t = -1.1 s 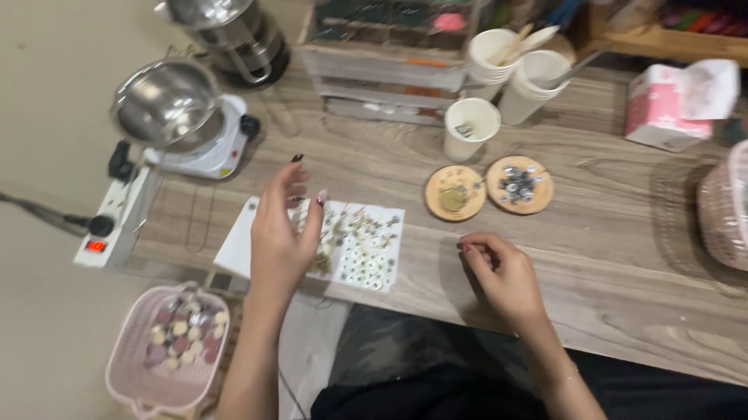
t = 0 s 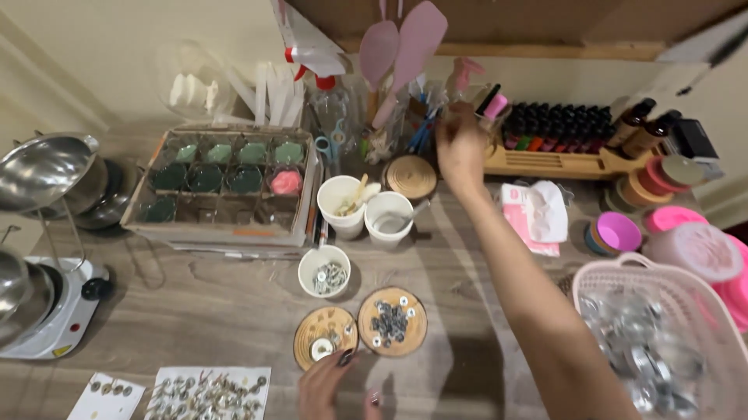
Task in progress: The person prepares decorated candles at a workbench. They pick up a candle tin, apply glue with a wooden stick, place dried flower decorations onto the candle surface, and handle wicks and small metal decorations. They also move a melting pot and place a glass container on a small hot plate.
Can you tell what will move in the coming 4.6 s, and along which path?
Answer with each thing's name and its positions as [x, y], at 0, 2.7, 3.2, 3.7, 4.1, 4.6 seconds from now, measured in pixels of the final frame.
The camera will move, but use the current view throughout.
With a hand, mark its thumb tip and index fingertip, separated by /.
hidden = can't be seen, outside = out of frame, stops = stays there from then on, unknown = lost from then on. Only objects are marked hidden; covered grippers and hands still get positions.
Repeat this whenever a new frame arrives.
left hand: [364, 385]/[347, 359] [68, 381]/[83, 371] [230, 367]/[235, 349] [200, 373]/[211, 350] [252, 372]/[209, 350] [254, 360]/[211, 337]
right hand: [442, 123]/[452, 107] [439, 124]/[440, 107] [430, 100]/[434, 94] [423, 72]/[430, 78] [415, 71]/[426, 76] [428, 139]/[427, 102]

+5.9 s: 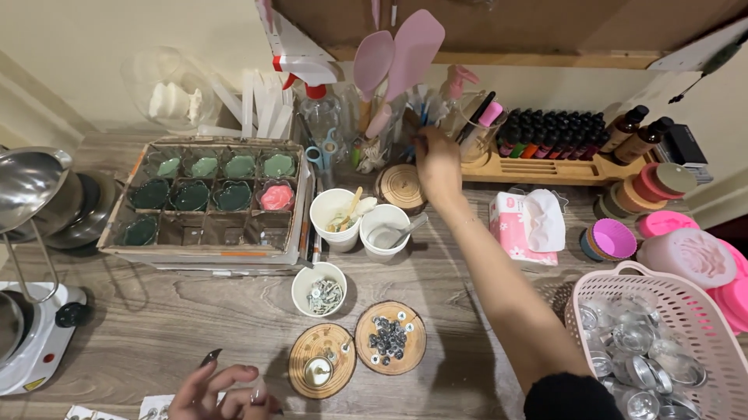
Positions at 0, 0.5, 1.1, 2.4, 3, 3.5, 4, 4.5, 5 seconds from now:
glass jar of sculpting tools: [414, 128] [452, 127] outside outside outside stops
left hand: [256, 389]/[216, 364] [278, 385]/[230, 361] outside outside outside outside outside outside outside
right hand: [418, 141]/[420, 134] [440, 150]/[445, 147] outside outside outside outside outside outside outside

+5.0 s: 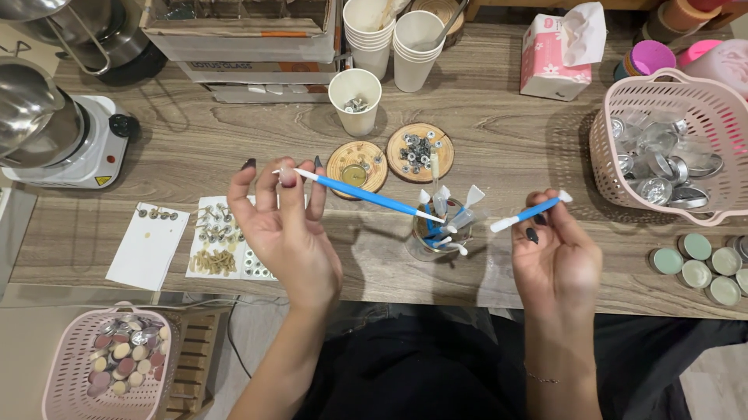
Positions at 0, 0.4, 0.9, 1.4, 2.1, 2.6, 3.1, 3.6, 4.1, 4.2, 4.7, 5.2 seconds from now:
glass jar of sculpting tools: [441, 230] [441, 230] [441, 230] [441, 230] [441, 230] [441, 230] [433, 229] [477, 214] [512, 21] [502, 16] [495, 23] [490, 35]
blue sculpting tool with white shell tip: [532, 211] [534, 216] [544, 225] [544, 224] [538, 226] [531, 223] [527, 234] [512, 197] outside outside [528, 4] [453, 147]
blue sculpting tool with thin white tips: [365, 195] [380, 205] [428, 225] [437, 231] hidden hidden hidden hidden hidden hidden hidden hidden
left hand: [288, 180]/[256, 167] [304, 191]/[258, 183] [406, 236]/[372, 222] [435, 234]/[410, 211] [480, 258]/[458, 198] [448, 237]/[426, 180] [449, 265]/[391, 198] [475, 259]/[418, 186] [329, 286]/[280, 258] [277, 283]/[216, 270] [243, 280]/[179, 275] [224, 304]/[176, 287]
right hand: [561, 205]/[551, 195] [563, 209]/[553, 199] [560, 211]/[552, 198] [567, 210]/[556, 199] [587, 229]/[575, 225] [577, 218]/[572, 209] [493, 262]/[517, 218] [454, 226]/[486, 183] [491, 19]/[523, 8] [485, 11]/[514, 2] [480, 24]/[508, 13] [435, 158]/[427, 149]

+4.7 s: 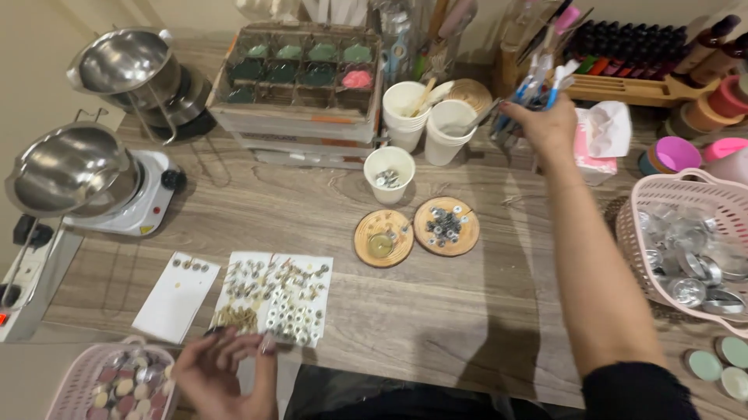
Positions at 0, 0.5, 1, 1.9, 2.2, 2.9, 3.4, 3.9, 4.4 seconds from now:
blue sculpting tool with white shell tip: [554, 93] [499, 217] [422, 306] [491, 282] [483, 218] [477, 288] [470, 296] stops
wood slice coaster with pile of metal wick tabs: [446, 226] [446, 226] [446, 226] [446, 226] [450, 225] [442, 292] [440, 297] stops
left hand: [268, 341]/[210, 334] [247, 365]/[204, 343] [315, 367]/[279, 328] [396, 289]/[352, 238] [398, 268]/[361, 219] [434, 321]/[410, 276] [434, 306]/[416, 263] [411, 297]/[408, 270] [411, 306]/[401, 277]
right hand: [508, 107]/[535, 99] [463, 234]/[455, 223] [422, 286]/[390, 301] [454, 283]/[463, 267] [432, 260]/[483, 206] [423, 323]/[466, 270] [416, 338]/[460, 281] stops

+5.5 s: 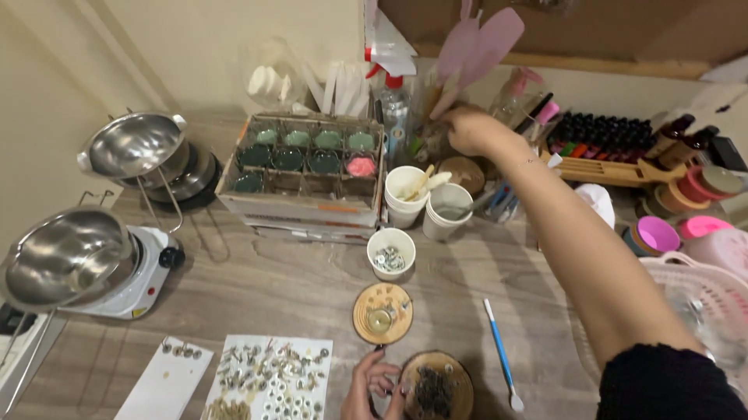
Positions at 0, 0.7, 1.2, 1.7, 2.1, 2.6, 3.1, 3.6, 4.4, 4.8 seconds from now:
bundle of cream wick string: hidden hidden hidden hidden hidden [438, 134] [529, 202] [524, 307] stops
left hand: [399, 386]/[375, 350] [405, 383]/[380, 356] [400, 384]/[376, 354] [401, 383]/[377, 350] [400, 383]/[378, 350] [401, 383]/[380, 351] [403, 395]/[387, 356] [404, 390]/[388, 351] [406, 393]/[387, 362] [401, 399]/[387, 361]
right hand: [455, 131]/[438, 121] [433, 142]/[432, 135] [441, 124]/[450, 101] [438, 121]/[437, 108] [430, 123]/[429, 119] [440, 115]/[439, 108] [548, 208]/[552, 201] [469, 193]/[477, 183] [410, 141]/[405, 139] [420, 129]/[408, 131]

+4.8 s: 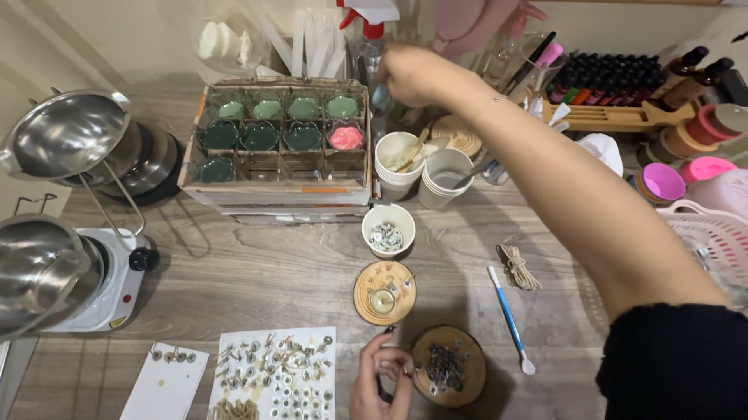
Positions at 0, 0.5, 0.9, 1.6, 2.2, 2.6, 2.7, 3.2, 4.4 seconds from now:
wood slice coaster with pile of metal wick tabs: [448, 366] [448, 366] [448, 366] [449, 354] [451, 347] [454, 348] [455, 349] [454, 342] [449, 339]
light blue scissors: [381, 99] [579, 155] [553, 336] [524, 346] [527, 371] [546, 369] [577, 367] [571, 362] [577, 340]
left hand: [405, 370]/[388, 334] [435, 391]/[407, 344] [465, 417]/[421, 356] outside/[431, 359] outside/[439, 355] outside/[435, 352] outside/[435, 351] outside/[442, 352] [480, 417]/[440, 347]
right hand: [399, 80]/[385, 83] [639, 188]/[624, 164] [581, 353]/[570, 333] [548, 370]/[543, 346] [530, 378]/[530, 367] [548, 382]/[548, 371] [588, 375]/[586, 364] [578, 389]/[601, 358] [595, 342]/[602, 343]

